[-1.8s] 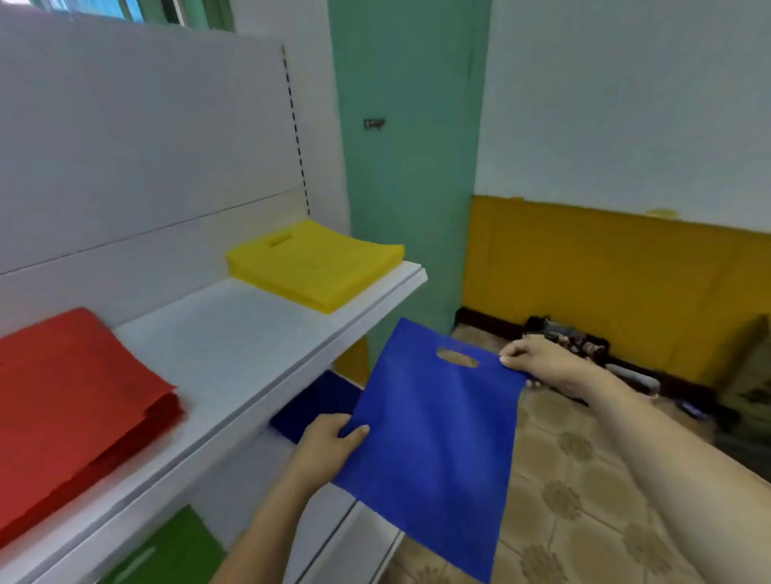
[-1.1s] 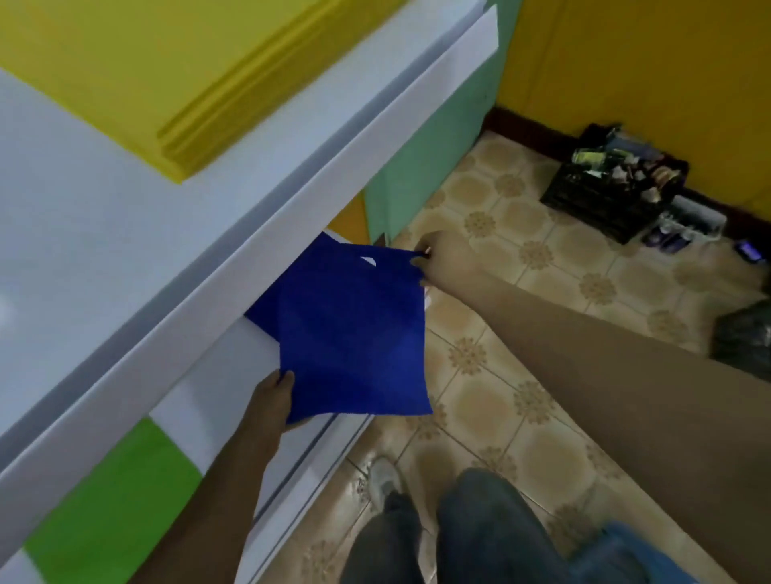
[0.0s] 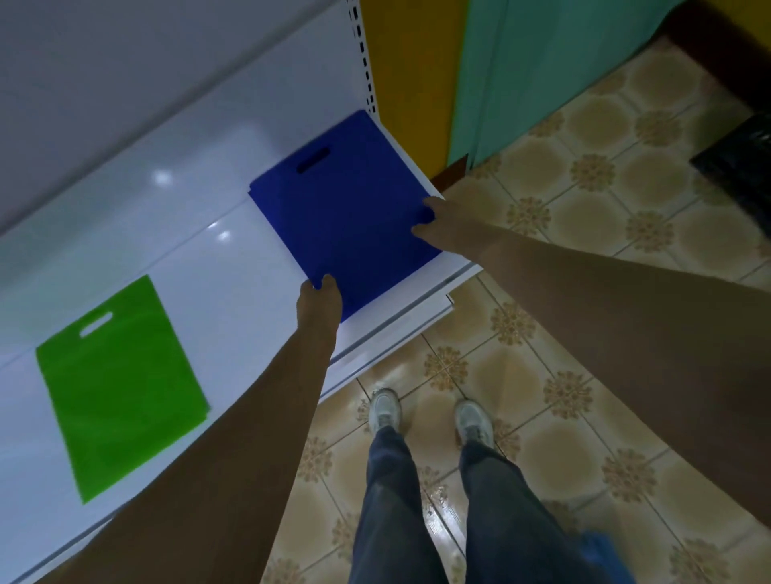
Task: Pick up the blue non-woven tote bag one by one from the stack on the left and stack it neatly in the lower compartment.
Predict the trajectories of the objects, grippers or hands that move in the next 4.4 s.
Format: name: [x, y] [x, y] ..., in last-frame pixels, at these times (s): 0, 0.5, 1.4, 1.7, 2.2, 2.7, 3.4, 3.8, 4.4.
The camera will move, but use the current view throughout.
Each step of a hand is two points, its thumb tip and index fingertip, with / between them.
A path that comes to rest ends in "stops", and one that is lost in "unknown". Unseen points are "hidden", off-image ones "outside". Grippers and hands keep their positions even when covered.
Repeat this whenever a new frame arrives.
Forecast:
blue non-woven tote bag: [349, 212] [336, 200] stops
blue non-woven tote bag: hidden hidden hidden hidden outside hidden hidden outside [377, 338]
left hand: [326, 277]/[317, 282] [299, 316]/[267, 306] unknown
right hand: [417, 225]/[431, 200] [344, 204]/[367, 166] unknown

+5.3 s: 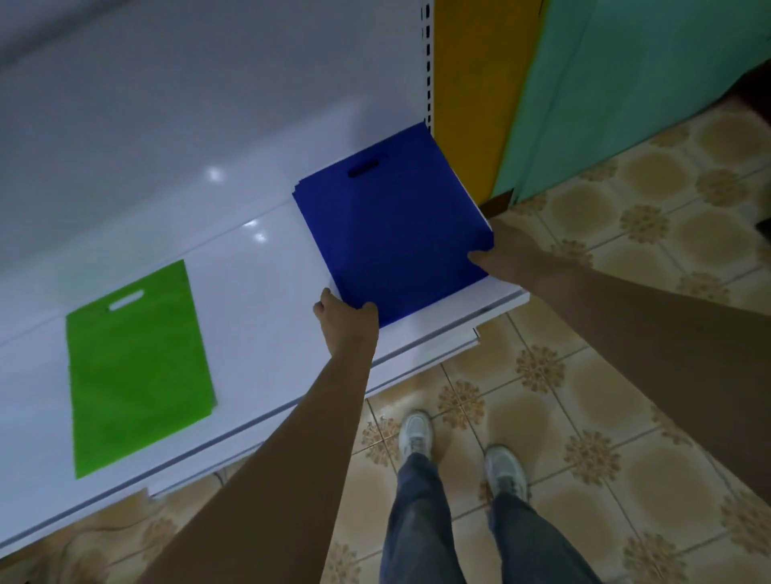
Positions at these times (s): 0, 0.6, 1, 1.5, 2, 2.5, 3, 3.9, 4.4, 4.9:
blue non-woven tote bag: [393, 224] [371, 213] stops
blue non-woven tote bag: outside outside outside outside outside outside hidden outside [381, 542] [412, 355]
left hand: [366, 309]/[332, 290] [361, 308]/[311, 284] outside/[45, 583] unknown
right hand: [463, 253]/[480, 233] [417, 231]/[436, 186] outside unknown

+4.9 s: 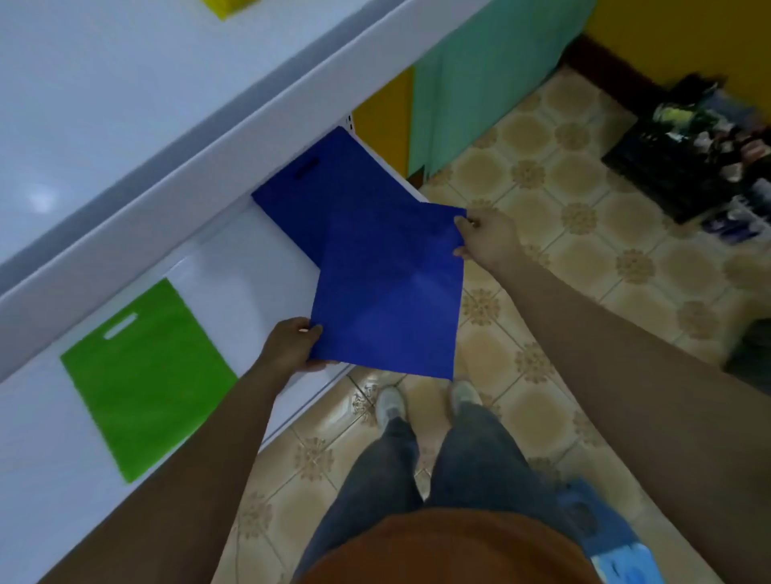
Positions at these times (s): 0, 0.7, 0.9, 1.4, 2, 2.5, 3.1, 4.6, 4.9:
blue non-woven tote bag: [392, 287] [335, 207] [339, 207] [302, 190] stops
right hand: [461, 214]/[452, 229] [406, 222]/[414, 211] [420, 222]/[425, 213] [336, 202]/[353, 170] outside unknown

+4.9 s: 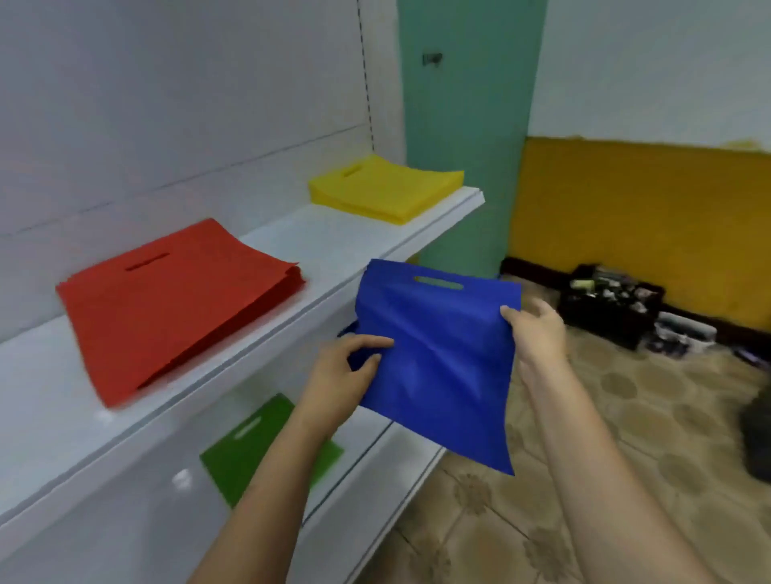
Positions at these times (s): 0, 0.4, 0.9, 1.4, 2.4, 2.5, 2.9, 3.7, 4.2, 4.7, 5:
blue non-woven tote bag: [440, 355] [508, 357] [453, 344] [407, 334] [397, 333] [397, 333] [398, 332] [387, 345] stops
left hand: [375, 357]/[397, 344] [452, 369]/[464, 362] [412, 359]/[416, 357] [399, 368]/[394, 370] [389, 347]/[370, 354] [390, 347]/[372, 354] [390, 344]/[374, 353] [258, 492]/[240, 513] outside outside outside
right hand: [503, 305]/[520, 296] [562, 323]/[556, 331] [494, 310]/[492, 320] [424, 308]/[426, 302] [441, 347]/[438, 332] [443, 349]/[438, 333] [444, 347]/[436, 330] [357, 436]/[331, 414] [116, 516]/[93, 467] outside outside

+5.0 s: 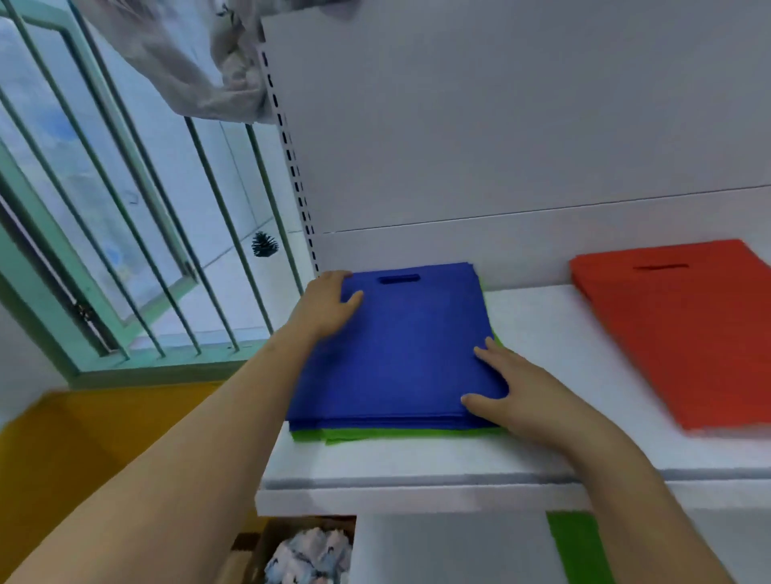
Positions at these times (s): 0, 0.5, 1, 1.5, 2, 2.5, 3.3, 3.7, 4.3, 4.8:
blue non-woven tote bag: [398, 344] [402, 354] [722, 357] outside outside outside outside outside outside outside
left hand: [359, 292]/[348, 273] [365, 290]/[357, 296] [614, 214]/[608, 247] outside outside outside outside outside outside outside
right hand: [460, 394]/[473, 338] [470, 374]/[467, 355] outside unknown

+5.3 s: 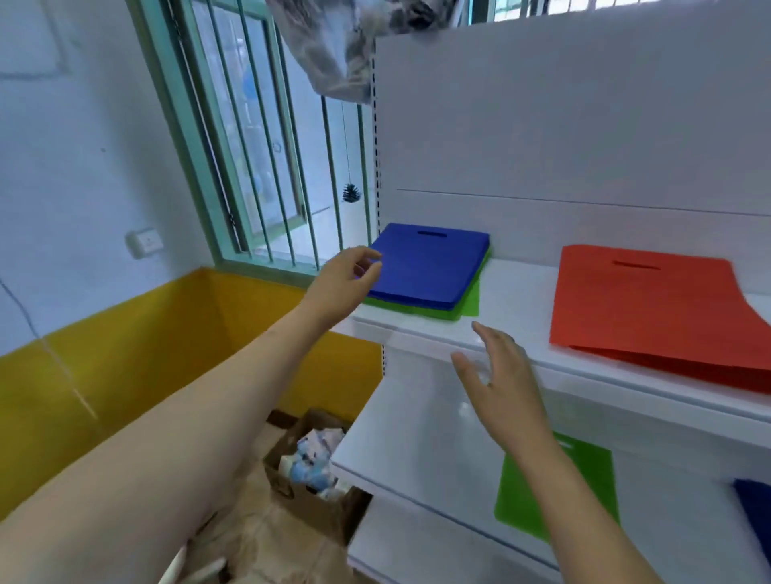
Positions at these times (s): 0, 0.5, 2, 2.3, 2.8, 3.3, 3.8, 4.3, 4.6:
blue non-woven tote bag: [424, 264] [424, 264] [646, 388] outside outside outside outside outside outside
left hand: [378, 263]/[383, 258] [388, 239]/[388, 226] [622, 272]/[625, 272] outside outside outside outside/[767, 510] outside outside
right hand: [457, 353]/[473, 322] [429, 291]/[452, 268] outside outside outside outside outside outside outside

